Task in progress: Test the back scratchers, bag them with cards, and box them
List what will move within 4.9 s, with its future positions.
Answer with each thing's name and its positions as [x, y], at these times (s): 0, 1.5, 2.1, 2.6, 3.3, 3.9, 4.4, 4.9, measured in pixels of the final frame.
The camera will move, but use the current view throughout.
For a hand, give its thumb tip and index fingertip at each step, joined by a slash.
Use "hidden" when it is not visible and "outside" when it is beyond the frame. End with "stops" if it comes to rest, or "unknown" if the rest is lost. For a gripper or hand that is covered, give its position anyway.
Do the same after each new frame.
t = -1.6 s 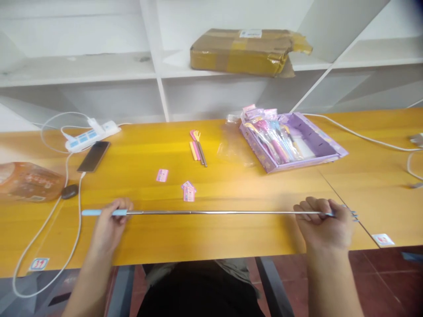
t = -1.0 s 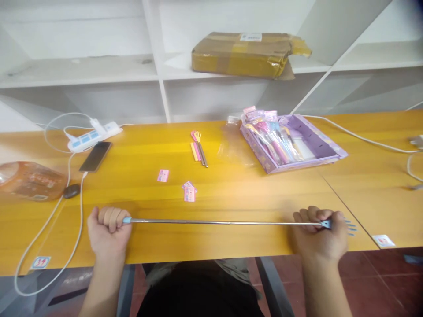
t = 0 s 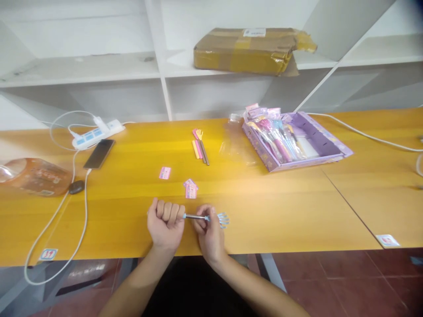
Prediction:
blue telescopic back scratcher: [192, 217] [193, 202] [198, 218] [201, 219] [201, 214] [207, 208] [198, 204] [209, 204]
left hand: [158, 196]/[159, 220] [84, 190]/[74, 210] [181, 201]/[168, 223] [183, 198]/[172, 213] [182, 198]/[170, 214] [84, 194]/[75, 213] [98, 189]/[88, 206] [131, 191]/[121, 209]
right hand: [212, 205]/[199, 215] [301, 193]/[306, 210] [229, 214]/[222, 233] [222, 216]/[217, 235] [225, 209]/[225, 228] [309, 196]/[318, 215] [290, 196]/[294, 211] [278, 193]/[282, 209]

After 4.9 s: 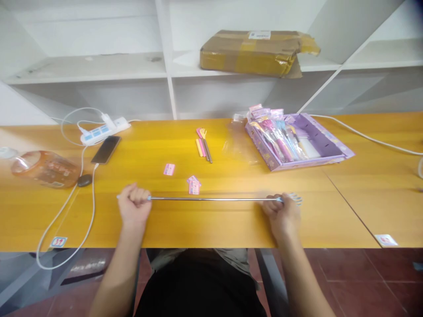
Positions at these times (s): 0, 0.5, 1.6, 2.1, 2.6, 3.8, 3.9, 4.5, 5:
blue telescopic back scratcher: [211, 199] [201, 217] [182, 167] [187, 174] [188, 175] [199, 187] stops
clear plastic bag: [233, 141] [233, 141] [233, 142] [201, 162] [187, 161] [146, 150] [145, 151] [150, 153] [149, 156]
left hand: [137, 185]/[127, 202] [193, 206]/[182, 229] [184, 180]/[183, 183] [179, 172]/[195, 181] [194, 186]/[192, 190] [170, 164]/[168, 170] [167, 162]/[164, 170] [169, 163]/[167, 172] [175, 166]/[174, 170]
right hand: [278, 190]/[283, 206] [224, 203]/[224, 224] [227, 164]/[229, 151] [199, 200]/[185, 193] [205, 185]/[200, 182] [203, 189]/[200, 191] stops

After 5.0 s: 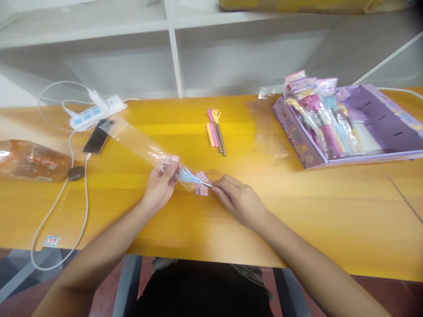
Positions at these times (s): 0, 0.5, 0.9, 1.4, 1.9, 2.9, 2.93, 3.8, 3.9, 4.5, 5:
blue telescopic back scratcher: [210, 185] [212, 184] [190, 172] [178, 173] [175, 170] [185, 169] [185, 169] [188, 173] [188, 173] [194, 182] [204, 216]
clear plastic bag: [143, 148] [145, 148] [142, 146] [141, 156] [166, 163] [179, 160] [179, 160] [182, 165] [183, 165] [191, 176] [206, 210]
left hand: [178, 163]/[176, 166] [185, 170]/[182, 167] [171, 161]/[169, 161] [186, 171]/[187, 172] [199, 184]/[199, 185] [201, 190]/[205, 189] [199, 189]/[205, 189] [206, 208]/[208, 197] [206, 210]/[209, 199] [207, 219]/[209, 212] [192, 269]/[199, 253]
right hand: [215, 189]/[212, 190] [215, 188]/[212, 191] [214, 187]/[212, 189] [213, 188]/[208, 192] [209, 194]/[211, 200] [206, 202]/[204, 200] [206, 202]/[204, 200] [207, 200]/[203, 184] [206, 201]/[202, 185] [206, 202]/[209, 202] [207, 196]/[207, 203]

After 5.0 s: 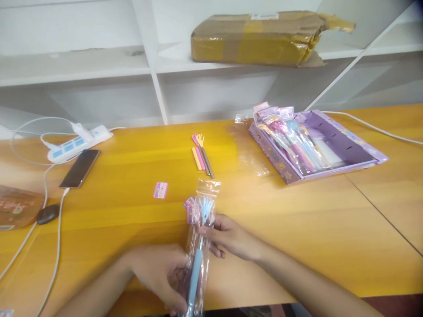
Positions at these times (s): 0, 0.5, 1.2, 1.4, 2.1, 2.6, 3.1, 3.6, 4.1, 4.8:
blue telescopic back scratcher: [198, 254] [195, 284] [190, 291] [192, 290] [196, 300] [199, 304] [198, 307] [198, 306] [200, 307] [201, 310]
clear plastic bag: [200, 247] [193, 268] [190, 270] [191, 273] [194, 288] [198, 292] [198, 297] stops
pink label card: [194, 214] [194, 214] [195, 213] [195, 210] [200, 240] [213, 209] [213, 208] [206, 210] [199, 220] [200, 225]
left hand: outside/[196, 306] [195, 227]/[192, 220] [193, 224]/[185, 240] [189, 217]/[184, 242] [184, 210]/[185, 228] [195, 224]/[194, 215] [193, 222]/[196, 222] [188, 221]/[198, 216] [186, 219]/[203, 215] [186, 221]/[204, 214]
right hand: [199, 230]/[200, 236] [197, 285]/[202, 296] [198, 222]/[194, 208] [195, 221]/[194, 202] [205, 243]/[197, 241] [211, 212]/[206, 210] [214, 209]/[214, 195] [212, 214]/[211, 204] [210, 219]/[199, 212] [209, 229]/[194, 217]

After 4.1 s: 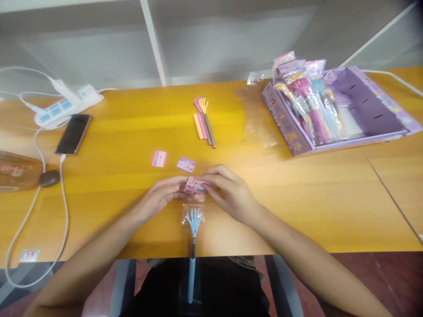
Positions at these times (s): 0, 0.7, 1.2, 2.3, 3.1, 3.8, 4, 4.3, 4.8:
pink label card: [195, 185] [195, 190] [194, 193] stops
left hand: [182, 185]/[199, 182] [182, 187]/[200, 181] [179, 187]/[198, 178] [182, 189]/[199, 179] [196, 204]/[188, 184] [197, 205]/[199, 188] [197, 204]/[199, 188] [199, 207]/[200, 190] [195, 198]/[195, 190]
right hand: [207, 186]/[196, 179] [205, 195]/[190, 183] [207, 198]/[190, 188] [208, 184]/[205, 181] [207, 188]/[209, 190] [206, 198]/[206, 198] [206, 203]/[204, 201] [207, 206]/[204, 204] [197, 203]/[198, 191]

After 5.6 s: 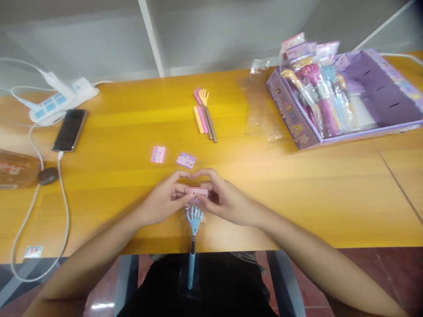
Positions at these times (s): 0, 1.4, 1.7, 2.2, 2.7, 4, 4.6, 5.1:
blue telescopic back scratcher: [193, 248] [207, 186] [343, 79] [315, 94] [318, 98] stops
clear plastic bag: [193, 242] [199, 178] [345, 62] [310, 85] [313, 89] stops
pink label card: [196, 192] [167, 139] outside [291, 45] stops
yellow-claw metal back scratcher: [209, 115] hidden hidden hidden hidden [211, 92] [184, 123] [166, 182]
yellow handle grip: [198, 120] [198, 120] [198, 120] [198, 120] [198, 120] [198, 120] [184, 153] [173, 181]
left hand: [195, 194]/[195, 181] [150, 162]/[162, 157] [162, 169]/[173, 167] [170, 169]/[176, 171] [152, 157]/[156, 156] [166, 172]/[172, 177] [165, 173]/[170, 181] [168, 175]/[176, 179]
right hand: [198, 201]/[191, 179] [206, 189]/[209, 182] [327, 91]/[315, 97] [315, 111]/[322, 103] [243, 137]/[235, 133] [209, 104]/[213, 105] [189, 129]/[195, 127] [170, 192]/[178, 195]

